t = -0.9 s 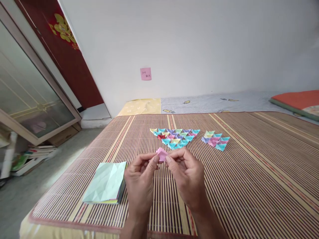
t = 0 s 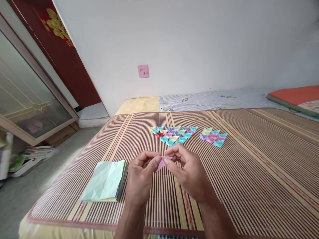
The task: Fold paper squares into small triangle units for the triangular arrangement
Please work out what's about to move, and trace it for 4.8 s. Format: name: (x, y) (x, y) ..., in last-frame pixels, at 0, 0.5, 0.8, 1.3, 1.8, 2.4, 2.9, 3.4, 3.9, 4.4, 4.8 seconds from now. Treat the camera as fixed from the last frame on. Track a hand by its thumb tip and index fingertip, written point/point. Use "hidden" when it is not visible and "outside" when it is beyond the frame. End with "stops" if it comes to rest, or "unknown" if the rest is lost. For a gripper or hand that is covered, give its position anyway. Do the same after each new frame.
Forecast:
pink origami paper: (162, 163) (163, 160) (165, 163) (160, 158) (164, 160) (165, 163) (168, 161) (166, 157) (171, 165) (167, 166) (166, 158)
left hand: (161, 156)/(160, 157) (160, 155)/(156, 151) (161, 154)/(162, 153) (159, 153)/(158, 161) (160, 155)/(162, 159) (166, 157)/(164, 161) (166, 155)/(167, 161) (169, 157)/(167, 165) (164, 158)/(163, 170) (161, 158)/(159, 164) (159, 156)/(159, 155)
right hand: (166, 158)/(166, 159) (169, 155)/(170, 163) (166, 156)/(168, 166) (159, 163)/(162, 170) (163, 159)/(166, 170) (168, 154)/(171, 166) (167, 153)/(171, 166) (167, 150)/(168, 161) (167, 153)/(171, 165) (165, 157)/(170, 164) (169, 149)/(169, 156)

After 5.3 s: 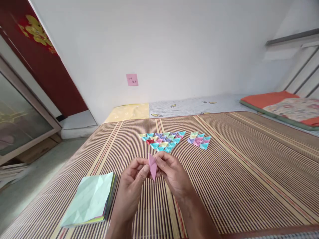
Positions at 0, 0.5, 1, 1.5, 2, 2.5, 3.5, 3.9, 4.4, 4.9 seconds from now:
pink origami paper: (153, 166) (153, 166) (151, 166) (150, 167) (143, 164) (144, 162) (149, 161) (153, 162) (150, 163) (150, 165)
left hand: (149, 164)/(152, 165) (149, 164)/(153, 165) (148, 162)/(154, 168) (148, 163)/(153, 166) (146, 164)/(145, 157) (144, 163)/(139, 155) (149, 164)/(149, 159) (154, 166)/(151, 159) (151, 168)/(151, 159) (149, 167)/(151, 162)
right hand: (155, 156)/(154, 165) (154, 158)/(154, 164) (153, 159)/(155, 165) (154, 159)/(155, 164) (149, 160)/(149, 157) (149, 163)/(146, 157) (155, 160)/(149, 159) (154, 158)/(155, 167) (153, 160)/(150, 160) (152, 163)/(150, 164)

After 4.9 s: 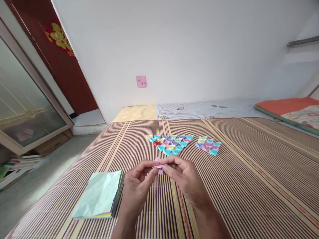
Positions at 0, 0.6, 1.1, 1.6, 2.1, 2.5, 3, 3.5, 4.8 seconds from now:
pink origami paper: (159, 166) (159, 165) (158, 167) (160, 170) (163, 168) (160, 168) (154, 169) (153, 168) (158, 167)
left hand: (158, 168)/(160, 163) (157, 164)/(156, 167) (156, 164)/(154, 166) (160, 165)/(154, 161) (164, 169)/(163, 171) (161, 166)/(157, 161) (153, 162)/(153, 167) (153, 163)/(153, 164) (156, 165)/(156, 168)
right hand: (161, 165)/(159, 165) (162, 163)/(163, 168) (158, 163)/(161, 168) (160, 162)/(159, 168) (163, 159)/(164, 165) (160, 161)/(162, 168) (155, 163)/(152, 174) (152, 167)/(153, 174) (158, 166)/(162, 177)

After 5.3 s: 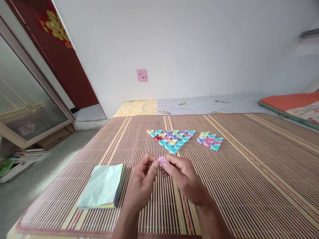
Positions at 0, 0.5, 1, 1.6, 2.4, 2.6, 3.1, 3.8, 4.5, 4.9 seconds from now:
pink origami paper: (162, 161) (159, 162) (154, 163) (157, 165) (159, 170) (159, 171) (163, 168) (163, 162) (159, 160) (162, 159)
left hand: (159, 161)/(158, 170) (157, 162)/(158, 176) (152, 162)/(152, 176) (150, 161)/(151, 163) (158, 168)/(155, 173) (157, 167)/(156, 172) (160, 163)/(159, 169) (154, 158)/(154, 161) (158, 154)/(157, 154) (162, 156)/(161, 154)
right hand: (162, 160)/(166, 174) (160, 162)/(164, 176) (157, 164)/(166, 179) (159, 165)/(166, 178) (159, 169)/(160, 178) (162, 168)/(159, 170) (166, 162)/(169, 170) (169, 158)/(166, 161) (167, 156)/(164, 160) (164, 159)/(161, 161)

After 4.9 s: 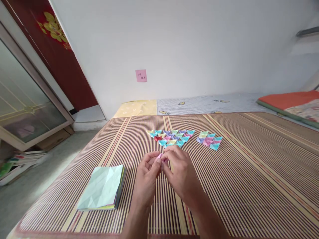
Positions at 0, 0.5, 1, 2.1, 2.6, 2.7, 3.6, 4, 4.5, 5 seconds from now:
left hand: (162, 156)/(161, 154) (155, 152)/(159, 154) (159, 156)/(160, 155) (156, 155)/(163, 158) (153, 155)/(164, 154) (153, 154)/(163, 153) (167, 157)/(165, 157) (167, 155)/(168, 160) (164, 155)/(166, 158) (151, 150)/(165, 155)
right hand: (164, 159)/(161, 162) (166, 159)/(161, 157) (168, 159)/(161, 159) (163, 161)/(160, 162) (172, 156)/(166, 156) (171, 155)/(166, 157) (169, 157)/(168, 163) (170, 156)/(170, 161) (169, 157)/(168, 163) (165, 160)/(160, 160)

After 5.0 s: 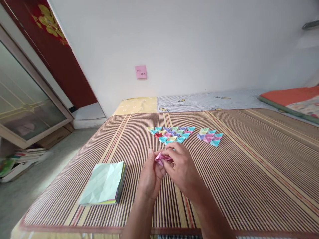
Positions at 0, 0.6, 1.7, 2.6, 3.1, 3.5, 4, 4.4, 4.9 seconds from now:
pink origami paper: (161, 159) (159, 159) (160, 158) (162, 160) (193, 148) (200, 142) (199, 144) (195, 140) (192, 140)
left hand: (152, 147)/(166, 151) (152, 147)/(161, 150) (153, 150)/(162, 151) (148, 149)/(160, 150) (138, 149)/(145, 145) (141, 150)/(146, 146) stops
right hand: (165, 157)/(161, 157) (163, 158)/(160, 158) (169, 157)/(162, 156) (166, 155)/(163, 162) (197, 145)/(195, 149) (198, 139)/(201, 138) (198, 142)/(200, 139) (193, 137)/(195, 134) (192, 138)/(193, 135)

